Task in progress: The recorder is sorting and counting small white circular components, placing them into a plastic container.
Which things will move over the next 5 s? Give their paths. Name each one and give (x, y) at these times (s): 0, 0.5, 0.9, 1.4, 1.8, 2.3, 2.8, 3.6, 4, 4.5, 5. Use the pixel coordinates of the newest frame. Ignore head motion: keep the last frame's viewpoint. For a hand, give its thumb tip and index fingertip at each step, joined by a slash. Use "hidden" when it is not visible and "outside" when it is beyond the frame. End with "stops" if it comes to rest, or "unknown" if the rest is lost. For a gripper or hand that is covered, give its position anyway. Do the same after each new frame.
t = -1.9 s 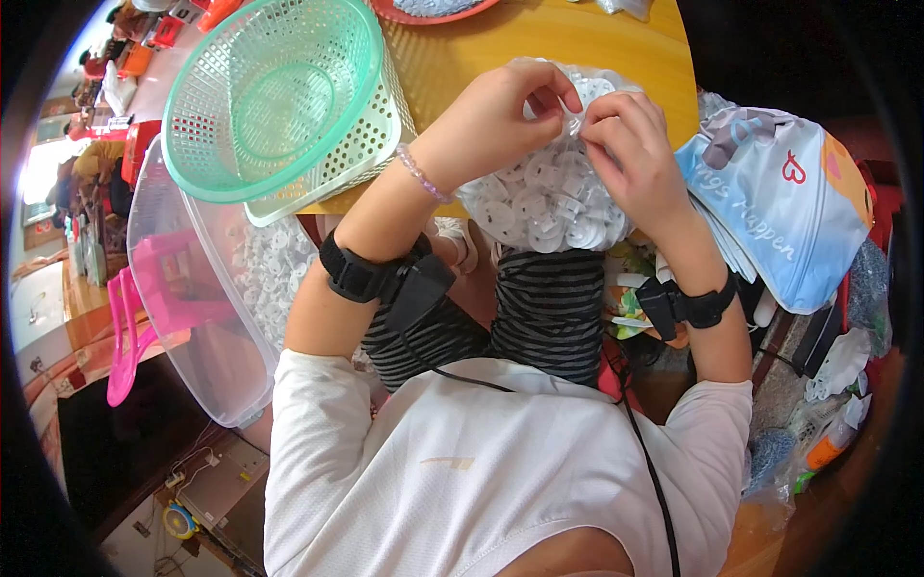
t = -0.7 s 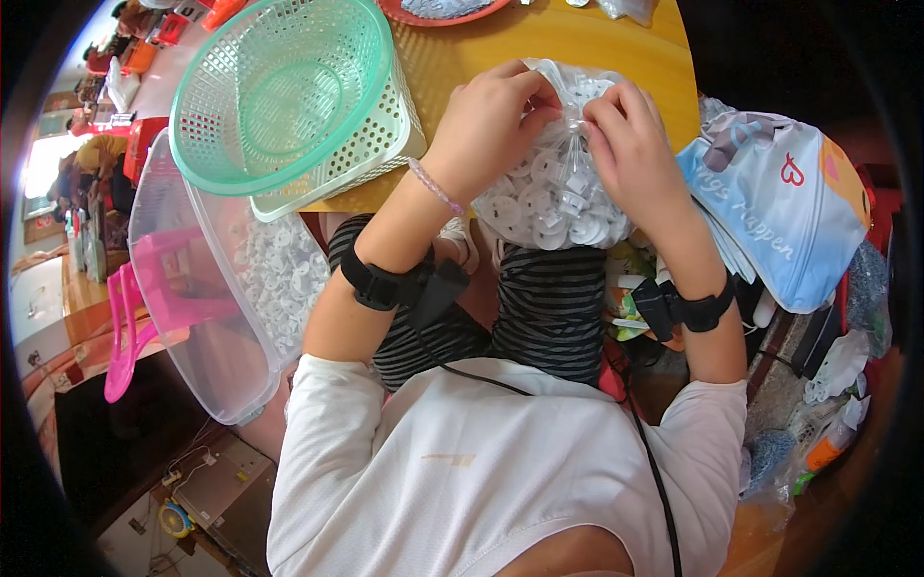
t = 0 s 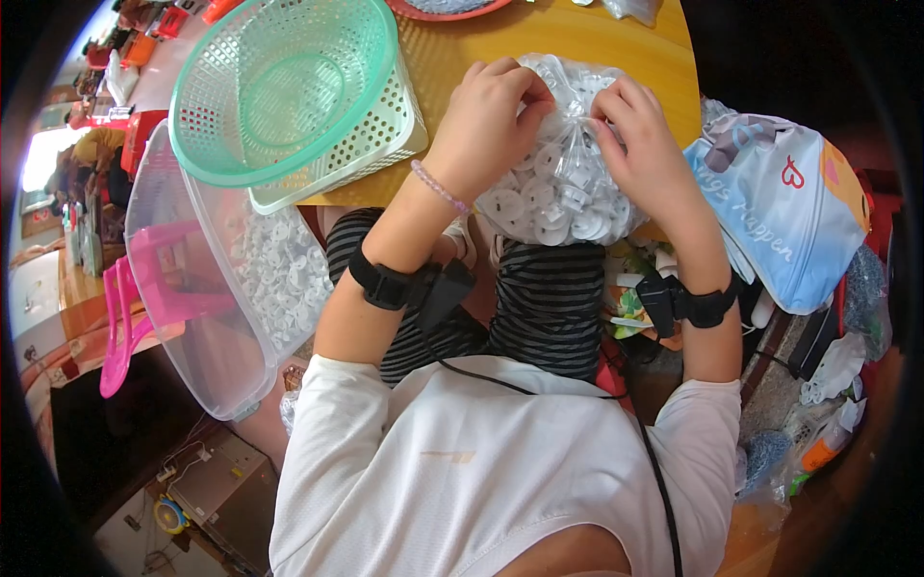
left hand: (540, 107)/(536, 101) (573, 130)/(559, 120) (562, 126)/(554, 119) (553, 132)/(548, 119) (552, 118)/(570, 105) (558, 124)/(564, 108) (559, 122)/(569, 112) (556, 117)/(554, 109) (570, 131)/(560, 121) (557, 135)/(552, 128) (560, 119)/(557, 104)
right hand: (596, 126)/(599, 114) (597, 126)/(591, 105) (588, 123)/(593, 110) (589, 120)/(596, 111) (591, 117)/(601, 108) (597, 144)/(598, 128) (601, 138)/(598, 126) (596, 136)/(611, 131) (595, 131)/(606, 126) stops

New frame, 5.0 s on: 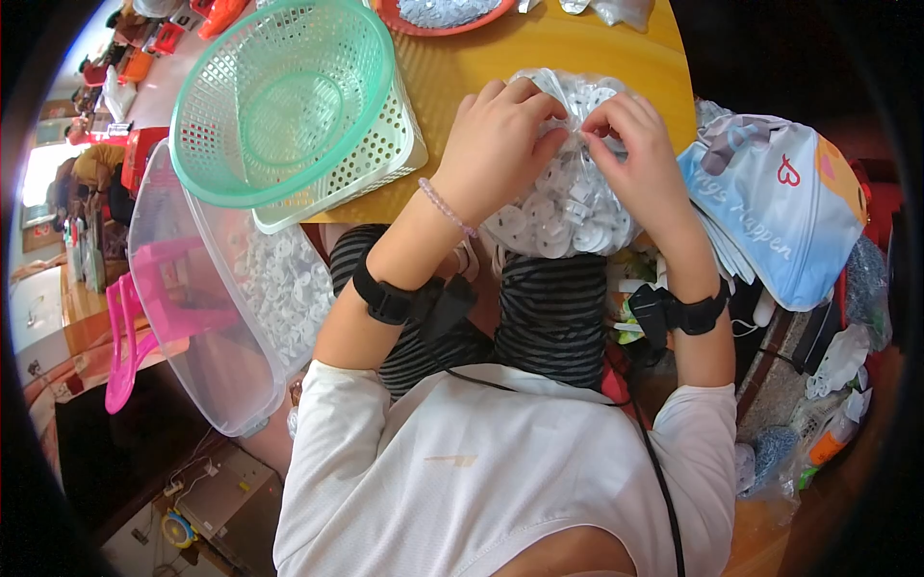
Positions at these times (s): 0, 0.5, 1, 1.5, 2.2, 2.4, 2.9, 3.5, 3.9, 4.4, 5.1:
left hand: (556, 130)/(553, 116) (560, 137)/(565, 120) (558, 136)/(557, 121) (551, 120)/(547, 112) (549, 115)/(547, 108) (549, 114)/(547, 108) (565, 147)/(558, 131) (567, 143)/(557, 137) (564, 144)/(559, 136) (557, 127)/(570, 114) (553, 123)/(552, 114)

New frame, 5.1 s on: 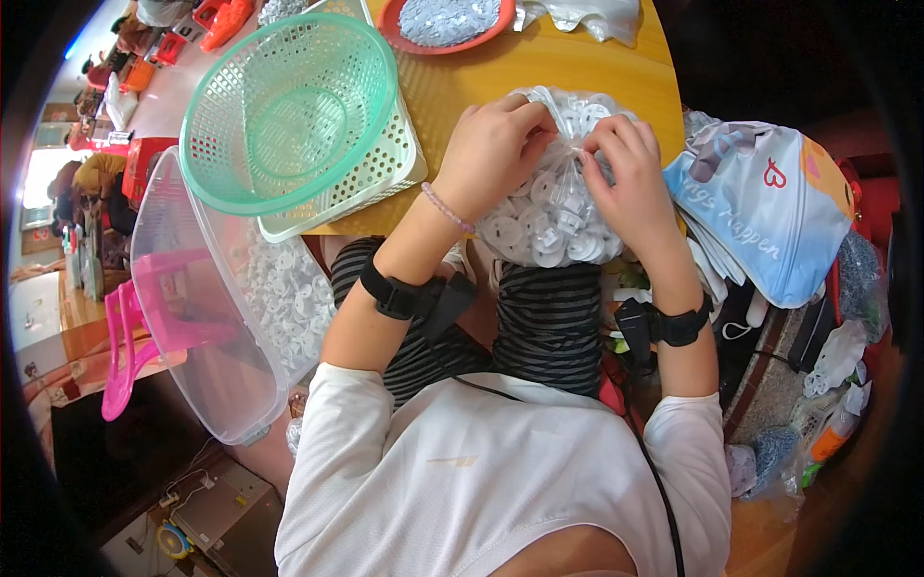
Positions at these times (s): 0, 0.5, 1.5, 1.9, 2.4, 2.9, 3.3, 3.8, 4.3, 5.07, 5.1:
left hand: (547, 137)/(545, 129) (568, 161)/(557, 151) (549, 156)/(544, 146) (545, 159)/(538, 149) (516, 145)/(508, 144) (562, 131)/(558, 123) (579, 141)/(582, 137) (572, 147)/(579, 142) (565, 144)/(574, 140) (556, 134)/(569, 127) (558, 130)/(571, 122)
right hand: (590, 159)/(595, 151) (592, 155)/(598, 148) (579, 129)/(585, 125) (582, 129)/(587, 126) (612, 108)/(615, 105) (616, 111)/(606, 113) (659, 126)/(659, 121) outside/(758, 566) (766, 560)/(771, 548) (675, 227)/(680, 195) (624, 177)/(621, 138)

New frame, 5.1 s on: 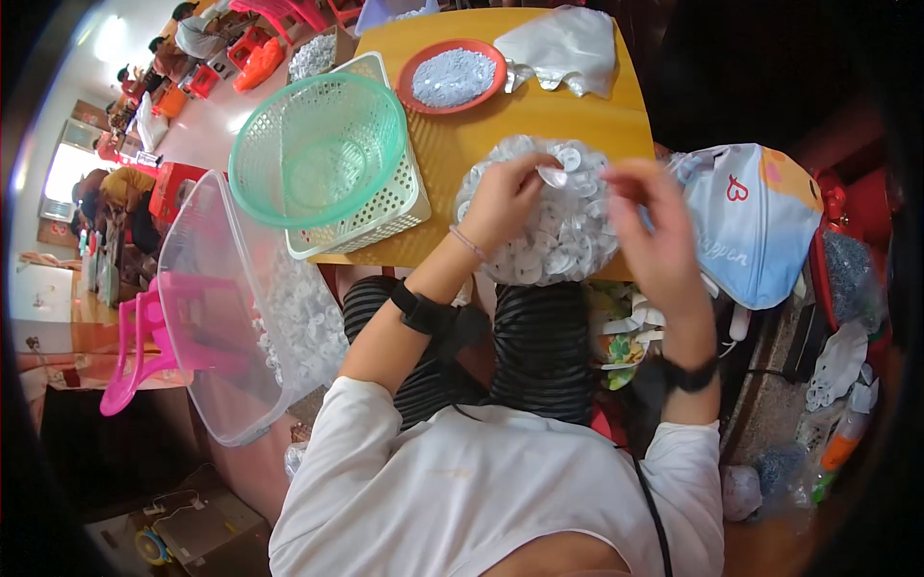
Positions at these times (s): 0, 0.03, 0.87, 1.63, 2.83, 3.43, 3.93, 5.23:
left hand: (538, 177)/(549, 171) (538, 173)/(550, 166) (534, 174)/(539, 160) (523, 190)/(525, 182) (526, 190)/(519, 184) (529, 180)/(520, 183) (532, 149)/(539, 163) (546, 166)/(535, 158)
right hand: (625, 234)/(625, 206) (587, 203)/(582, 171) (565, 166)/(566, 159) (584, 194)/(584, 177) (576, 186)/(580, 178) (560, 181)/(563, 181) (570, 150)/(558, 156) (561, 161)/(557, 157)

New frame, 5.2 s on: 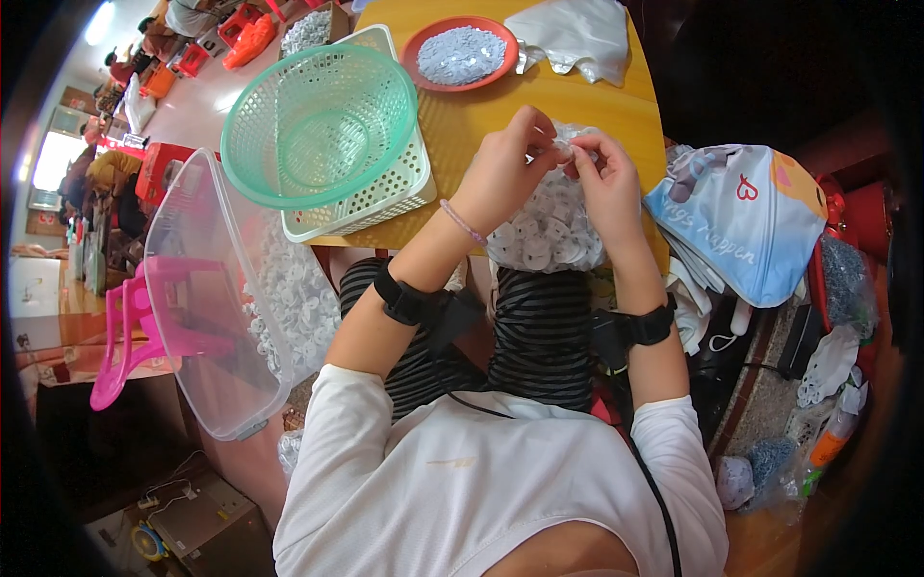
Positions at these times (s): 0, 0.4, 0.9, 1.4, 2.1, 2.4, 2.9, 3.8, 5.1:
left hand: (561, 152)/(549, 144) (558, 155)/(557, 150) (560, 164)/(557, 158) (561, 156)/(558, 126) (561, 161)/(556, 155) (561, 158)/(554, 153) (550, 172)/(563, 164) (557, 170)/(547, 160) (558, 170)/(550, 161)
right hand: (574, 147)/(570, 143) (575, 148)/(569, 139) (571, 149)/(566, 140) (569, 157)/(566, 147) (570, 159)/(568, 151) (568, 151)/(570, 145) (567, 146)/(565, 146) (569, 166)/(561, 149) (579, 188)/(567, 163)

